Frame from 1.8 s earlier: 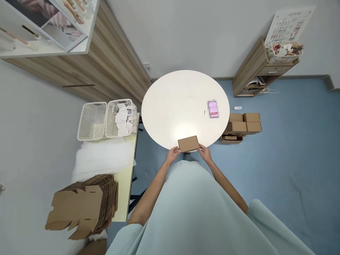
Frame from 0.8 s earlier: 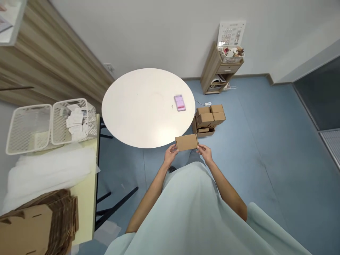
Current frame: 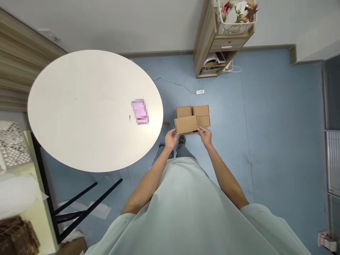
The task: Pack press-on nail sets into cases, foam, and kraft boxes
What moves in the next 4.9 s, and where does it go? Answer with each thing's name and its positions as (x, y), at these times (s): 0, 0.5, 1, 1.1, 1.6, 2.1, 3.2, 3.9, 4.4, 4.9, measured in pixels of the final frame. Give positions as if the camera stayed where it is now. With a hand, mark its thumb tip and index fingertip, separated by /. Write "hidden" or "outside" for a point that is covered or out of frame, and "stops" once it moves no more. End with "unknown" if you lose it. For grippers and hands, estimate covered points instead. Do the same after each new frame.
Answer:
small closed kraft box: (186, 125) (184, 111) (183, 111) (184, 111) (185, 116) stops
left hand: (177, 134)/(177, 129) (177, 118)/(176, 114) (178, 119)/(178, 115) (178, 119)/(178, 116) (180, 121)/(179, 117) (171, 133)/(172, 129) (62, 217)/(69, 203) outside outside outside
right hand: (197, 127)/(197, 127) (193, 116)/(193, 115) (192, 116)/(191, 116) (192, 116)/(191, 116) (192, 120)/(190, 120) (194, 129)/(193, 129) (95, 193)/(108, 179) outside outside outside

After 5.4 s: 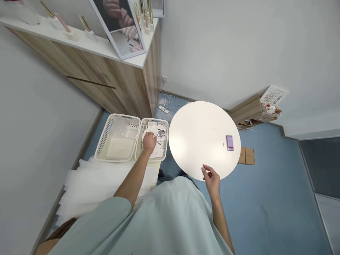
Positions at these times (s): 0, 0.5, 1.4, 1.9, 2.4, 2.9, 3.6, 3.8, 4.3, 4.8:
card of red press-on nails: hidden (173, 152) (221, 157) (217, 155) (213, 156) (210, 160) (209, 157) (209, 158) (213, 163) (209, 160)
left hand: (155, 136)/(155, 134) (174, 147)/(170, 147) (225, 160)/(220, 148) (221, 156)/(214, 149) (212, 156)/(205, 151) (213, 162)/(209, 150) (208, 158)/(201, 150) (207, 158)/(200, 152) (217, 166)/(211, 152) (213, 161)/(204, 151)
right hand: (203, 167)/(202, 166) (198, 160)/(194, 158) (227, 159)/(222, 165) (222, 163)/(218, 165) (220, 160)/(218, 163) (214, 163)/(212, 166) (214, 163)/(212, 166) (217, 162)/(215, 165) (215, 165)/(211, 169) (211, 167)/(209, 170)

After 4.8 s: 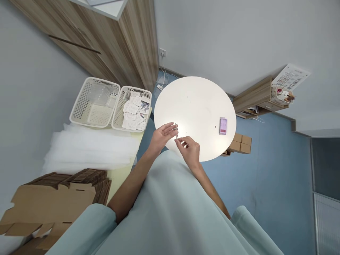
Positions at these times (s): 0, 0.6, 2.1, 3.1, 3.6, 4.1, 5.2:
card of red press-on nails: (176, 131) (180, 132) (181, 137) (170, 136) stops
left hand: (179, 132)/(175, 123) (175, 131)/(173, 126) (181, 137)/(177, 135) (133, 139)/(133, 136) (108, 112)/(106, 106) (112, 110)/(118, 102) (146, 141)/(144, 125)
right hand: (177, 139)/(176, 143) (186, 137)/(187, 141) (181, 141)/(183, 129) (169, 139)/(169, 127) (162, 142)/(165, 129) (164, 149)/(169, 137) (151, 149)/(155, 129)

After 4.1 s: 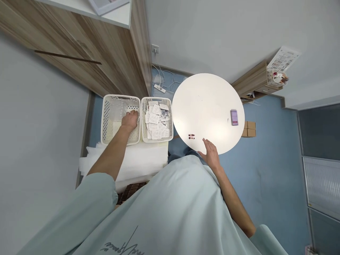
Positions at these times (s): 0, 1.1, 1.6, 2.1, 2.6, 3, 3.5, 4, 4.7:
clear hinged plastic case: hidden (187, 142) (220, 146) (228, 146) (226, 148) (226, 149) (216, 143) (188, 146) (190, 147)
left hand: (136, 123)/(138, 113) (193, 147)/(183, 132) (228, 153)/(218, 139) (232, 151)/(223, 141) (228, 153)/(220, 143) (228, 151)/(222, 142) (215, 143)/(208, 141) (186, 146)/(180, 145) (188, 147)/(183, 146)
right hand: (199, 150)/(202, 138) (196, 153)/(193, 134) (225, 157)/(215, 140) (234, 156)/(223, 142) (229, 150)/(224, 139) (226, 146)/(221, 146) (220, 137)/(214, 138) (196, 136)/(196, 131) (201, 138)/(200, 137)

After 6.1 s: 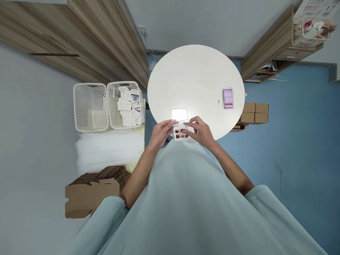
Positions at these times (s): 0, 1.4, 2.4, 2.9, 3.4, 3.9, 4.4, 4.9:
card of red press-on nails: (181, 134) (178, 129) (171, 126) (167, 125) stops
clear hinged plastic case: (180, 126) (178, 129) (171, 125) (167, 124) stops
left hand: (174, 121)/(175, 121) (169, 125)/(173, 121) (166, 130)/(165, 126) (164, 128)/(163, 126) (164, 129)/(163, 127) (136, 149)/(136, 146) (114, 162)/(117, 159) (113, 164)/(117, 161)
right hand: (184, 128)/(183, 123) (186, 136)/(183, 132) (175, 129)/(178, 134) (170, 127)/(172, 132) (171, 128)/(172, 132) (142, 141)/(143, 139) (122, 148)/(122, 144) (121, 149)/(124, 149)

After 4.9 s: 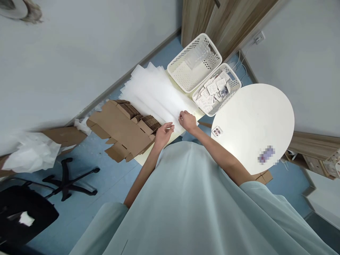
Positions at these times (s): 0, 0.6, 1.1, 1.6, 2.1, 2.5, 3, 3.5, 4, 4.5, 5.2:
card of red press-on nails: (217, 131) (217, 131) (217, 131) (217, 131) (217, 131) (217, 131) (217, 131) (217, 131) (217, 131) (219, 130) (222, 142)
clear hinged plastic case: (217, 131) (217, 131) (217, 131) (217, 131) (217, 131) (217, 131) (217, 131) (217, 131) (217, 131) (220, 130) (222, 142)
white foam sheet: (162, 99) (194, 117) (246, 138) (254, 150) (250, 150) (238, 141) (241, 136) (239, 136) (239, 139) (241, 133) (238, 139)
left hand: (175, 126)/(174, 124) (196, 112)/(194, 115) (255, 147)/(248, 142) (258, 155)/(255, 155) (263, 150)/(255, 149) (246, 136)/(242, 136) (252, 136)/(246, 135) (245, 133)/(238, 128) (237, 138)/(233, 138) (224, 136)/(226, 130) (224, 146)/(227, 139)
right hand: (181, 117)/(180, 118) (208, 139)/(206, 139) (240, 157)/(242, 151) (263, 154)/(259, 153) (268, 153)/(260, 152) (251, 145)/(247, 147) (249, 143)/(250, 139) (259, 139)/(253, 138) (249, 144)/(247, 145) (251, 139)/(249, 140) (239, 154)/(240, 154)

